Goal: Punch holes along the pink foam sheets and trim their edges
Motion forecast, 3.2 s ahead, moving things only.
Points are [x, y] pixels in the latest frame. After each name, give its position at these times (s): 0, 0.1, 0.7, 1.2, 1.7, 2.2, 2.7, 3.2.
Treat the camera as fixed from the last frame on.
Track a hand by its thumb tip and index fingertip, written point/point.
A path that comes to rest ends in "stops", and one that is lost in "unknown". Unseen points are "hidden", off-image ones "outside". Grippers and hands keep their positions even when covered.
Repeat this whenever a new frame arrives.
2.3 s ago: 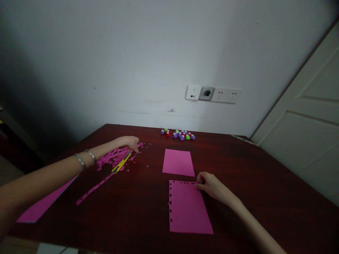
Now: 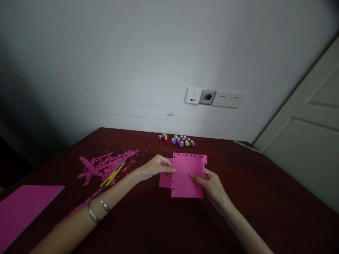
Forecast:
pink foam sheet with punched edges: [188, 175] [189, 176] [188, 179] [181, 169] [177, 168] [176, 163] [173, 175] [171, 177]
left hand: [176, 171]/[175, 173] [177, 173]/[175, 175] [175, 173]/[175, 175] [173, 164]/[175, 162] [175, 167]/[174, 167] [173, 163]/[173, 162] [168, 175]/[170, 173] [168, 178]/[168, 176]
right hand: [191, 175]/[190, 172] [191, 176]/[191, 173] [191, 178]/[190, 174] [195, 172]/[193, 174] [195, 172]/[193, 174] [189, 180]/[189, 179] [190, 180]/[188, 174] [192, 176]/[192, 179]

